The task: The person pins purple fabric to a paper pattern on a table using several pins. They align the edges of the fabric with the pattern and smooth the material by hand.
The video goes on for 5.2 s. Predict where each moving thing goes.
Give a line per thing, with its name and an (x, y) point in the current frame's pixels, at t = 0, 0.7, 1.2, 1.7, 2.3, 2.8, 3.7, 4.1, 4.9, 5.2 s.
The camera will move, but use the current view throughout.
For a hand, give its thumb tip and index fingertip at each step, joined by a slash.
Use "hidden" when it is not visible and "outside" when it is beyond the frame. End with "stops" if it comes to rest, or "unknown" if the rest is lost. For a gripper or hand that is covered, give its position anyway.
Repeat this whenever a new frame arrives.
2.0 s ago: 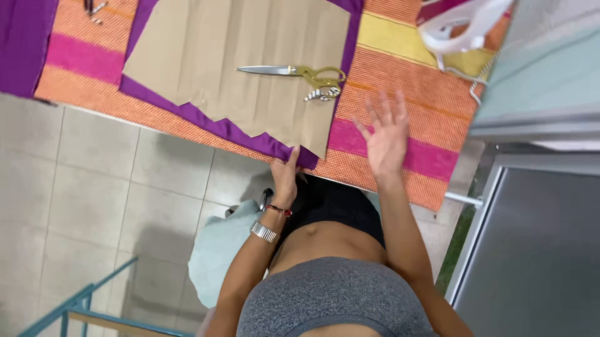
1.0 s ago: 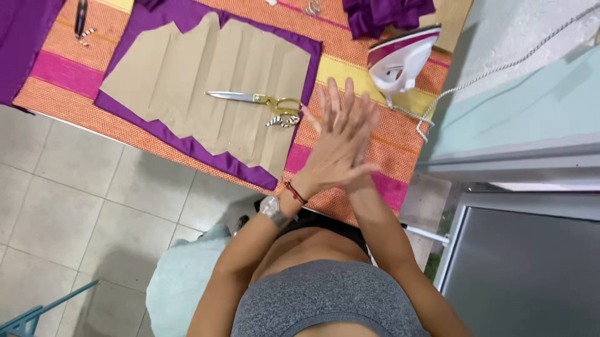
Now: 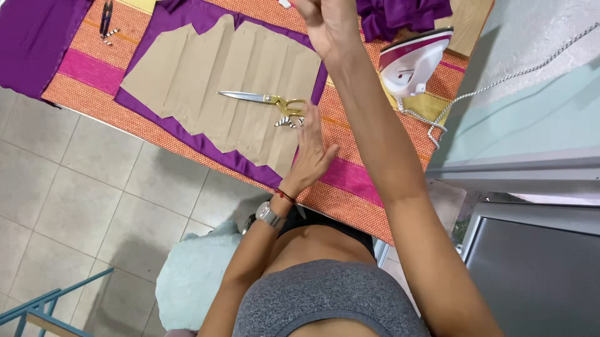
paper pattern pinned to purple fabric: (227, 92) (227, 92) (227, 92) (227, 92) (228, 93) (232, 97) (240, 101) stops
straight sewing pin: hidden hidden hidden hidden hidden (310, 66) (329, 138) (288, 141) (273, 154) (274, 156)
left hand: (338, 144)/(316, 105) (246, 177)/(227, 170) (253, 186)/(250, 179) (259, 171)/(256, 161) (270, 158)/(269, 162) (273, 161)/(271, 165) (274, 166)/(275, 172) stops

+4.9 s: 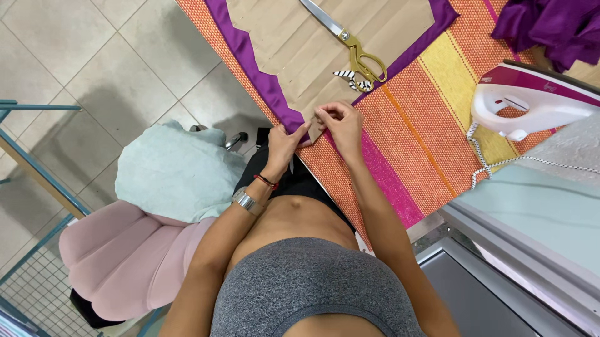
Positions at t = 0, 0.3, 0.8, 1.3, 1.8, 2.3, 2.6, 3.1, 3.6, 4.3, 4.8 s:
straight sewing pin: (316, 111) (316, 114) (313, 116) (315, 115) (313, 115) (312, 116) (323, 105) (393, 143) hidden hidden hidden
straight sewing pin: hidden hidden hidden hidden hidden hidden hidden hidden (368, 129) (337, 100) (311, 99)
left hand: (309, 124)/(307, 128) (308, 122)/(307, 128) (308, 123)/(307, 127) (307, 123)/(307, 124) (304, 121)/(305, 123) (305, 118)/(306, 118) (304, 122)/(305, 121) (302, 110)/(300, 110) (312, 101)/(306, 103) (309, 105)/(303, 103) (311, 106)/(306, 108)
right hand: (317, 111)/(318, 109) (318, 110)/(320, 109) (315, 115)/(320, 114) (317, 113)/(320, 111) (315, 115)/(319, 114) (312, 118)/(314, 115) (329, 113)/(327, 105) (392, 144)/(396, 143) (364, 128)/(376, 130) (335, 106)/(340, 99) (309, 98)/(312, 95)

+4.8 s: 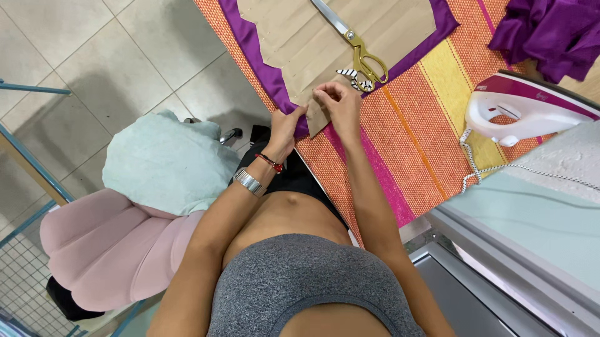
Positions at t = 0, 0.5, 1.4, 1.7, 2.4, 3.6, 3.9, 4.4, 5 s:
right hand: (313, 93)/(315, 90) (313, 94)/(315, 92) (313, 94)/(315, 93) (313, 94)/(317, 94) (312, 97)/(314, 95) (321, 103)/(310, 91) (321, 98)/(311, 93) (323, 95)/(314, 96) (313, 97)/(315, 95)

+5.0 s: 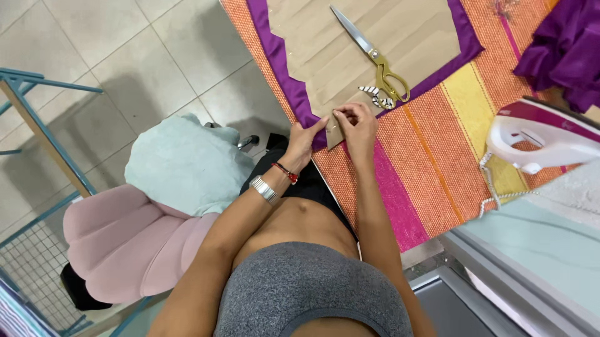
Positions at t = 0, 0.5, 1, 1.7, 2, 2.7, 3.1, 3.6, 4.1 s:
gold-handled scissors: (377, 58) (377, 58) (377, 58) (377, 58) (377, 58) (377, 58) (377, 58) (376, 60) (376, 70)
paper pattern pinned to purple fabric: (347, 34) (346, 33) (346, 32) (346, 34) (345, 31) (343, 12) stops
left hand: (331, 114)/(324, 115) (331, 111)/(325, 113) (329, 112)/(326, 113) (329, 111)/(326, 115) (330, 111)/(328, 112) (317, 128)/(317, 138) outside outside outside
right hand: (334, 112)/(336, 109) (335, 108)/(337, 107) (333, 109)/(336, 108) (333, 109)/(336, 109) (334, 110)/(337, 108) (330, 105)/(336, 104) (341, 85)/(340, 99) (364, 67)/(381, 62) (380, 63)/(391, 49)

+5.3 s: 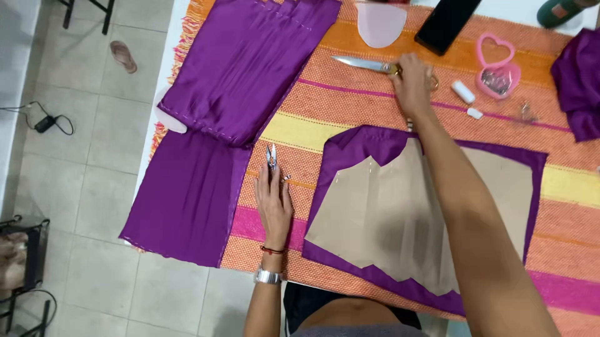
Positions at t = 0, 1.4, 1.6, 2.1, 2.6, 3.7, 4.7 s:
pleated purple satin piece: (248, 66) (248, 66) (248, 66) (248, 65) (240, 69) (240, 71) (236, 75)
left hand: (286, 184)/(279, 166) (302, 180)/(304, 164) (280, 134)/(271, 117) (255, 135)/(251, 127) (246, 138)/(246, 125) (244, 145)/(250, 128) (246, 138)/(242, 127)
right hand: (389, 75)/(389, 67) (504, 270)/(495, 274) (491, 259)/(475, 258) (336, 159)/(339, 151) (282, 75)/(278, 72) (275, 88)/(273, 91) (256, 109)/(261, 111)

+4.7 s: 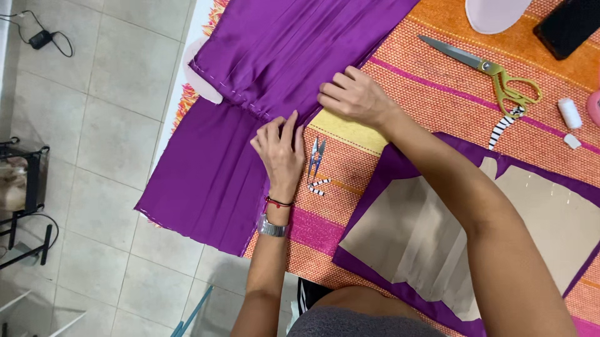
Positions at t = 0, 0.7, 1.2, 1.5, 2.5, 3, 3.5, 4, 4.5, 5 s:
pleated purple satin piece: (295, 39) (293, 47) (292, 47) (293, 47) (311, 31) stops
left hand: (298, 127)/(296, 113) (284, 141)/(292, 132) (288, 147)/(298, 135) (333, 137)/(327, 109) (348, 143)/(336, 114) (354, 151)/(358, 131) (399, 183)/(403, 165) (402, 172)/(400, 154) (405, 177)/(397, 157) (409, 144)/(396, 142)
right hand: (318, 93)/(323, 96) (319, 92)/(321, 96) (328, 107)/(324, 102) (330, 109)/(323, 102) (370, 98)/(353, 78) (391, 272)/(377, 259) (491, 329)/(504, 320) outside outside outside/(557, 330)

